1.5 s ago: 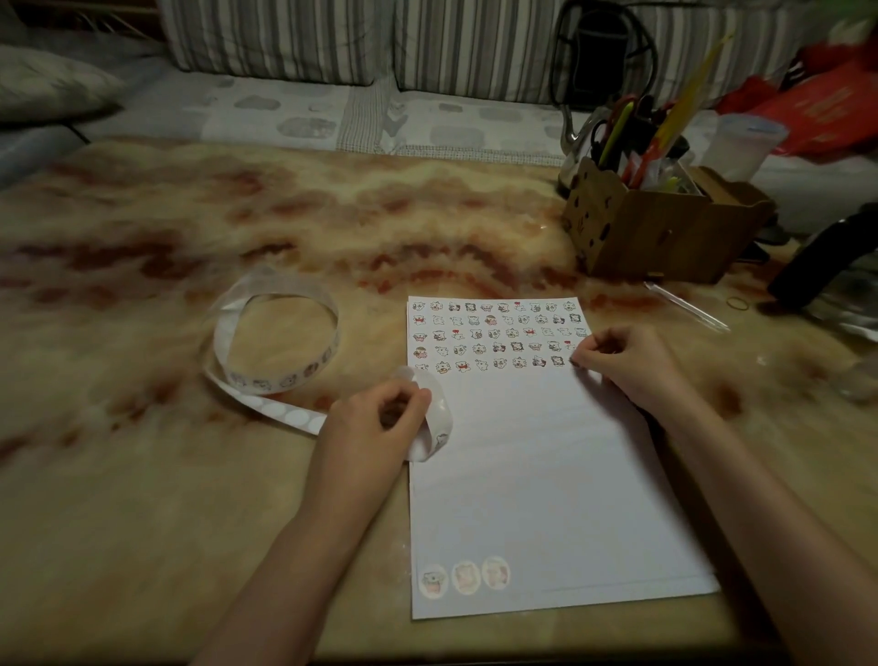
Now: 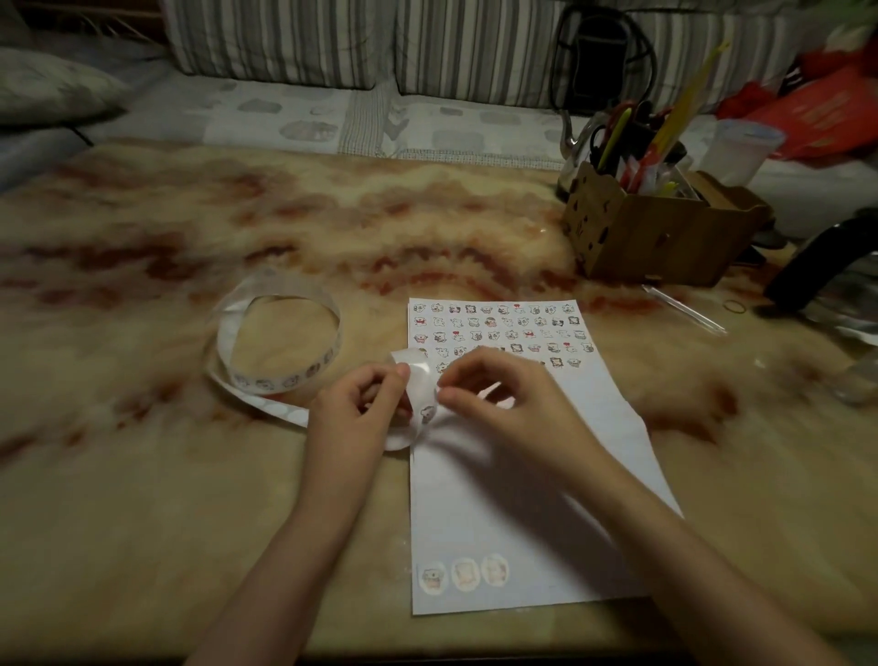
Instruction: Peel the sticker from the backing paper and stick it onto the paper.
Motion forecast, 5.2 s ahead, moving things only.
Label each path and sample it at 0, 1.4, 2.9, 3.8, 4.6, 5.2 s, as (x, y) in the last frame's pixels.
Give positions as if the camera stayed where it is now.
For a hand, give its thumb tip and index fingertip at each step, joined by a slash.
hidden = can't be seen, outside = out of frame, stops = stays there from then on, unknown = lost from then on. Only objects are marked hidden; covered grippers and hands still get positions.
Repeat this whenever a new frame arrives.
small round cartoon sticker: (428, 413) (444, 405) (592, 358) stops
round cartoon sticker with red heart: hidden (438, 432) (439, 439) (438, 439) (419, 411) (410, 396)
left hand: (404, 366)/(413, 389) (423, 384)/(430, 404) (424, 393)/(428, 410) (424, 391)/(428, 414) (396, 362)/(406, 394) (382, 351)/(400, 395)
right hand: (438, 395)/(439, 393) (450, 400)/(454, 405) (591, 356)/(593, 359) (581, 351)/(601, 350) (463, 380)/(467, 377) (413, 394)/(417, 383)

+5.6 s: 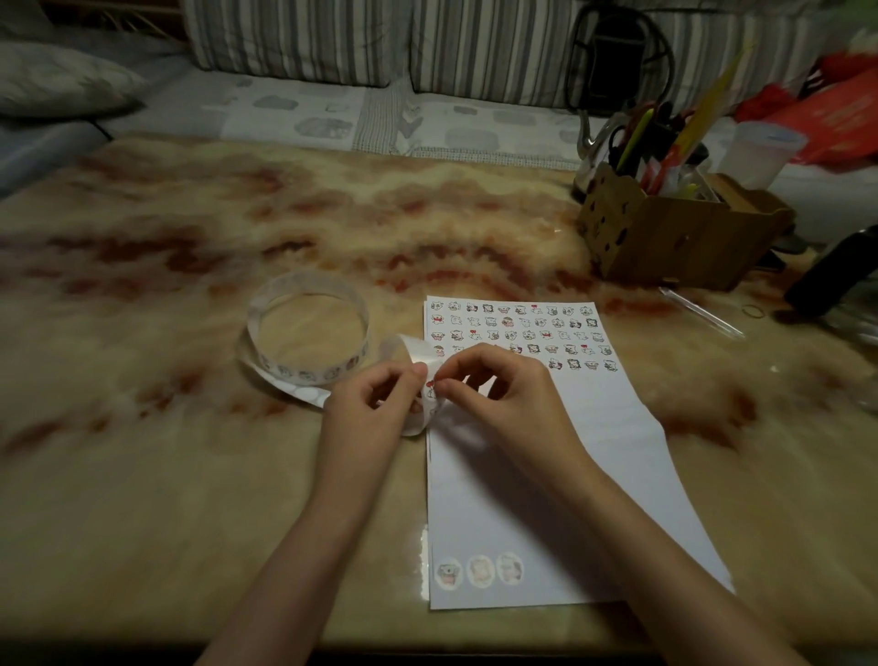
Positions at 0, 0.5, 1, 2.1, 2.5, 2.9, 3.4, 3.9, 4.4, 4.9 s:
round black-outline cartoon sticker: hidden hidden hidden (418, 423) (419, 423) (419, 423) (419, 423) (413, 412) (405, 398) (412, 394)
left hand: (421, 366)/(430, 390) (423, 364)/(431, 393) (426, 357)/(431, 392) (400, 375)/(404, 396) (401, 379)/(405, 398) (402, 378)/(406, 398) (402, 379)/(406, 397) (393, 360)/(402, 378) (379, 349)/(386, 399) (400, 367)/(407, 393)
right hand: (438, 387)/(436, 385) (436, 384)/(437, 380) (436, 377)/(439, 378) (448, 376)/(444, 381) (447, 377)/(446, 385) (445, 377)/(444, 379) (449, 369)/(460, 363) (446, 346)/(447, 351) (407, 386)/(405, 377) (414, 381)/(413, 376)

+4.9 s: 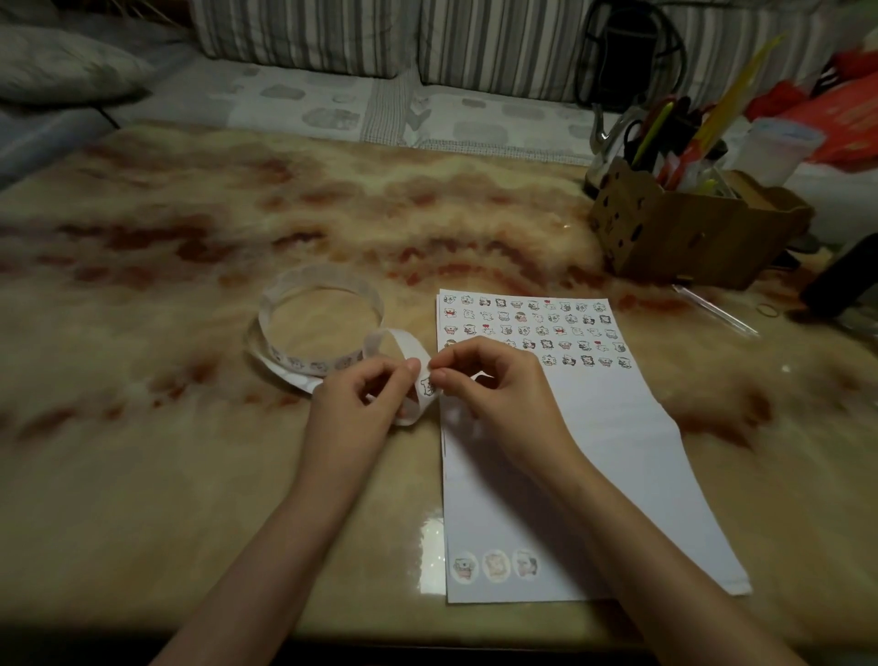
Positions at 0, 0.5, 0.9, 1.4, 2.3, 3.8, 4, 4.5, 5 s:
round black-outline cartoon sticker: (428, 387) (428, 384) (426, 392) (482, 370) (475, 377) (475, 378) (473, 378) hidden hidden
round cartoon animal sticker: hidden hidden hidden hidden hidden hidden (429, 408) (423, 396) (424, 389)
left hand: (415, 360)/(422, 387) (415, 361)/(427, 377) (414, 364)/(424, 388) (410, 367)/(419, 387) (411, 368)/(421, 390) (412, 362)/(416, 393) (408, 358)/(415, 386) (397, 348)/(409, 373) (401, 348)/(412, 384)
right hand: (430, 374)/(429, 370) (427, 377)/(428, 375) (427, 383)/(435, 388) (488, 360)/(488, 365) (477, 373)/(475, 379) (472, 371)/(487, 360) (470, 372)/(487, 361) (432, 369)/(436, 364) (428, 380)/(429, 373)

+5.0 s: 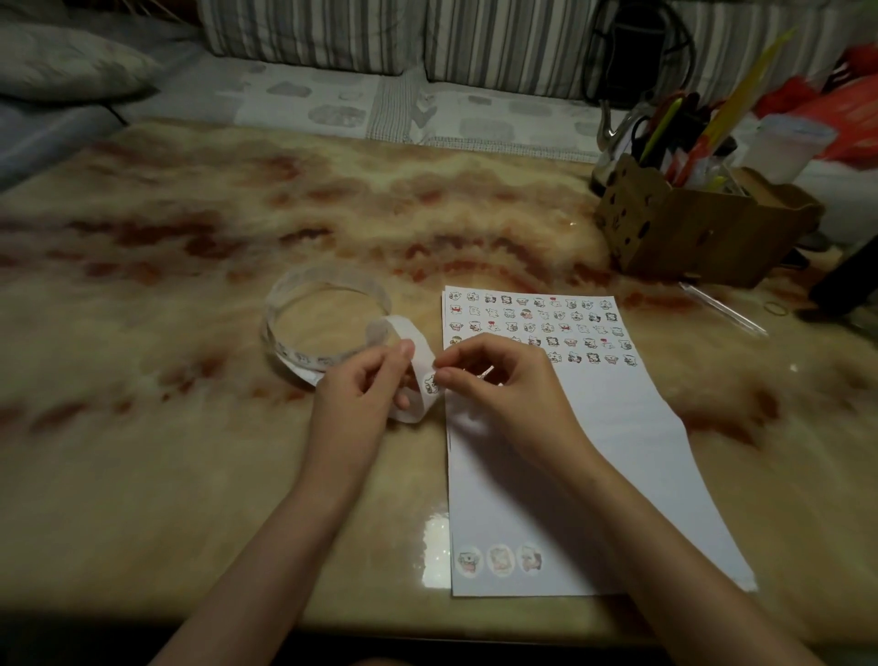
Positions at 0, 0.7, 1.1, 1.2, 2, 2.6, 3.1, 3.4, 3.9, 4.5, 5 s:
round cartoon animal sticker: (429, 384) (434, 382) (435, 383) (440, 383) (502, 372) (501, 373) (500, 374) (500, 374) (500, 374) hidden hidden
round cartoon face sticker: hidden hidden hidden hidden hidden hidden hidden hidden hidden (439, 393) (428, 370)
left hand: (407, 344)/(418, 379) (428, 362)/(437, 376) (422, 361)/(429, 382) (425, 362)/(429, 383) (424, 364)/(426, 387) (424, 366)/(428, 387) (431, 368)/(432, 393) (437, 376)/(433, 402) (437, 376)/(431, 403) (418, 353)/(427, 380) (397, 332)/(414, 364)
right hand: (434, 376)/(435, 368) (438, 375)/(439, 374) (443, 376)/(447, 380) (449, 375)/(451, 380) (507, 364)/(503, 372) (507, 368)/(500, 376) (503, 366)/(503, 373) (499, 366)/(512, 352) (495, 362)/(511, 357) (448, 375)/(450, 364) (433, 368)/(447, 345)

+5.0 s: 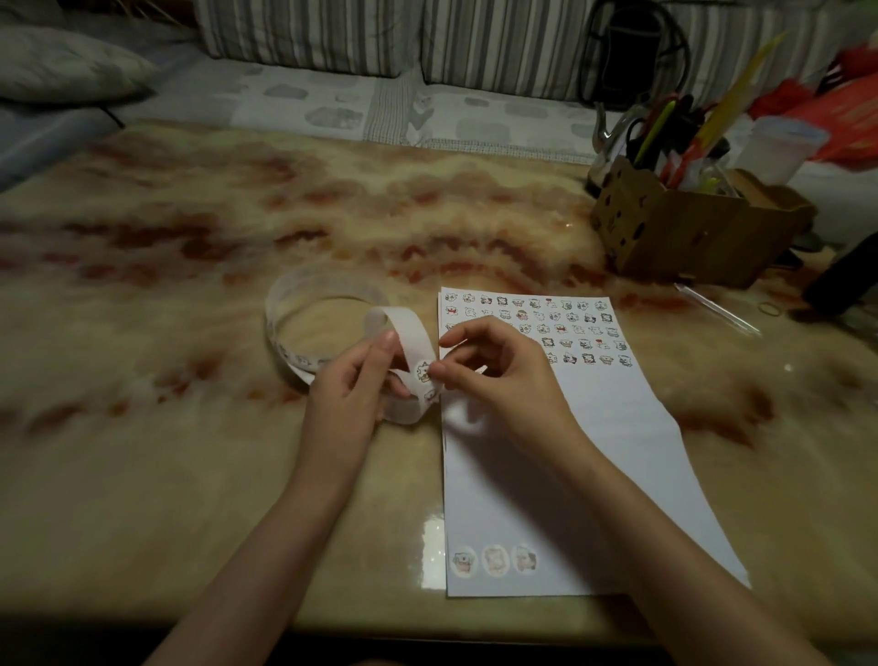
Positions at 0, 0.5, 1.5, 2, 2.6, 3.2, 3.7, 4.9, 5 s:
round cartoon face sticker: (424, 371) (428, 371) (489, 357) (517, 372) (517, 374) (514, 375) (515, 375) hidden hidden
small round printed sticker: (431, 395) (434, 393) hidden hidden hidden hidden hidden (438, 377) (438, 377)
left hand: (392, 334)/(409, 365) (420, 358)/(430, 372) (422, 368)/(427, 388) (439, 381)/(443, 400) (438, 382)/(444, 400) (438, 384)/(444, 401) (439, 382)/(442, 400) (426, 364)/(438, 375) (427, 363)/(439, 376)
right hand: (429, 369)/(442, 347) (435, 369)/(431, 364) (489, 358)/(496, 360) (522, 367)/(521, 374) (522, 370)/(518, 376) (510, 369)/(521, 372) (506, 371)/(530, 361) (444, 373)/(442, 365) (443, 374)/(444, 366)

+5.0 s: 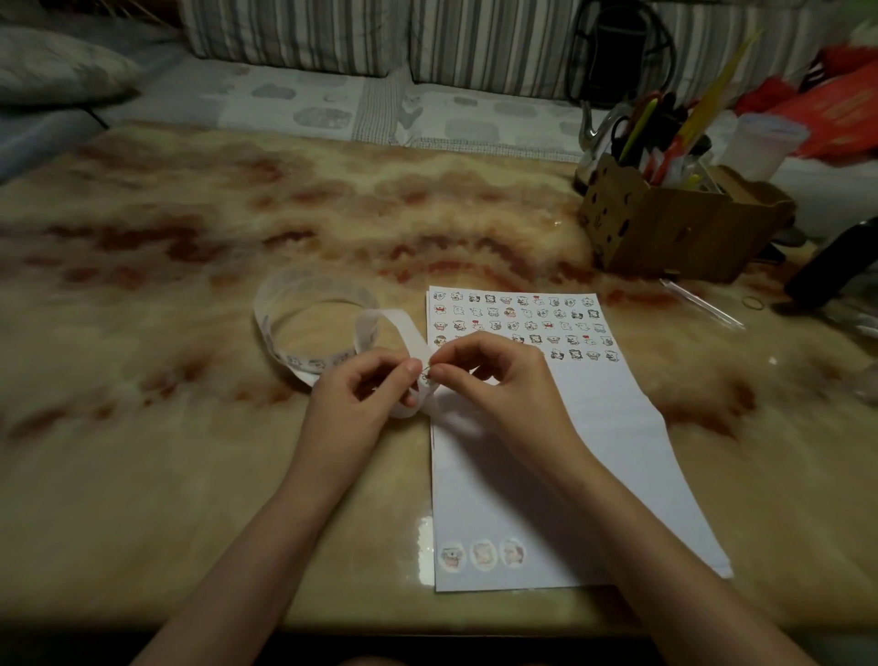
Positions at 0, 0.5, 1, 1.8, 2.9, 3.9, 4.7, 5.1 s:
small round printed sticker: (425, 375) (427, 379) (485, 354) (525, 371) (523, 370) hidden hidden hidden
round pale cartoon sticker: hidden hidden hidden hidden hidden (428, 398) (428, 379) (429, 385)
left hand: (414, 361)/(426, 374) (415, 365)/(425, 381) (420, 369)/(427, 388) (427, 382)/(435, 397) (431, 386)/(436, 402) (408, 356)/(418, 362) (419, 365)/(429, 374) (418, 367)/(429, 381)
right hand: (430, 371)/(431, 363) (430, 378)/(436, 379) (485, 355)/(494, 355) (527, 362)/(523, 369) (519, 364)/(527, 367) (464, 361)/(469, 358) (435, 373)/(431, 367) (436, 376)/(439, 380)

